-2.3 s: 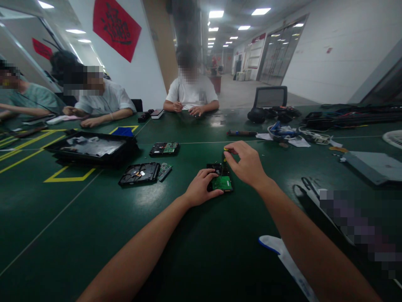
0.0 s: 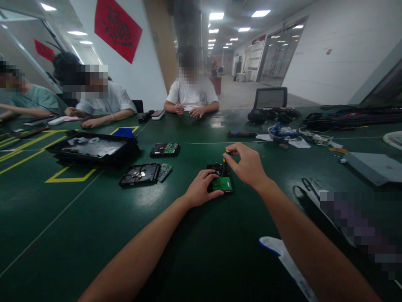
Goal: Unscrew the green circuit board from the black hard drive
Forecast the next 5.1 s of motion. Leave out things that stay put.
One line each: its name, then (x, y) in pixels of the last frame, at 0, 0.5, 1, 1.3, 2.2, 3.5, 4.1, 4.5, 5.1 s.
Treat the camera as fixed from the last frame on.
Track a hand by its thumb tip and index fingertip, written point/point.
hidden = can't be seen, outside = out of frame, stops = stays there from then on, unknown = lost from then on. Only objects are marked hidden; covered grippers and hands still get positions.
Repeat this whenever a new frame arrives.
right hand: (226, 154)/(227, 151) (226, 155)/(226, 151) (226, 155)/(226, 151) (226, 154)/(227, 151) (225, 156)/(226, 154) (221, 153)/(223, 155) (222, 159)/(223, 154) (222, 162)/(223, 151) (223, 155)/(223, 155)

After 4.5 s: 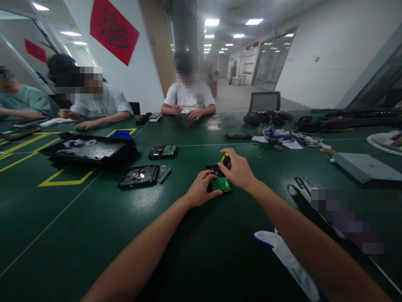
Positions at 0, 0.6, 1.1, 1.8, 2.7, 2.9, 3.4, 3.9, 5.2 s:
yellow and black screwdriver: (225, 160) (223, 154) hidden hidden (229, 160) (227, 157) (229, 157) (228, 157) (229, 176)
right hand: (220, 163)/(221, 152) (221, 156)/(221, 156) (214, 163)/(218, 161) (228, 163)/(232, 162) (226, 164)/(227, 163) (223, 161)/(225, 160) (225, 161)/(226, 161) (224, 161)/(226, 162) (226, 190)/(223, 177)

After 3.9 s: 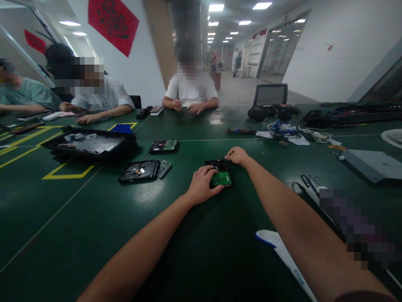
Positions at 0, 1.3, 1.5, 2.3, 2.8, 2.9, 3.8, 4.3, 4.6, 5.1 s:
yellow and black screwdriver: (231, 154) (231, 173) (231, 173) (241, 153) (232, 149) (230, 149) (229, 152) (228, 153) stops
right hand: (226, 157)/(229, 158) (228, 188)/(225, 173) (228, 188)/(224, 173) (236, 162)/(233, 153) (226, 152)/(228, 142) (226, 154)/(227, 145) (225, 155)/(226, 148) (224, 156)/(225, 149) (224, 156)/(224, 149) (223, 160)/(221, 152)

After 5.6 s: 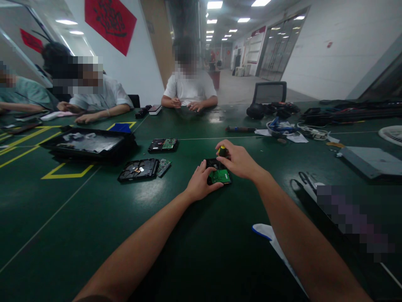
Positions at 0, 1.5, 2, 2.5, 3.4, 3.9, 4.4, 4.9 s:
right hand: (221, 158)/(216, 150) (221, 157)/(218, 148) (222, 146)/(218, 149) (221, 147)/(221, 152) (224, 144)/(219, 147) stops

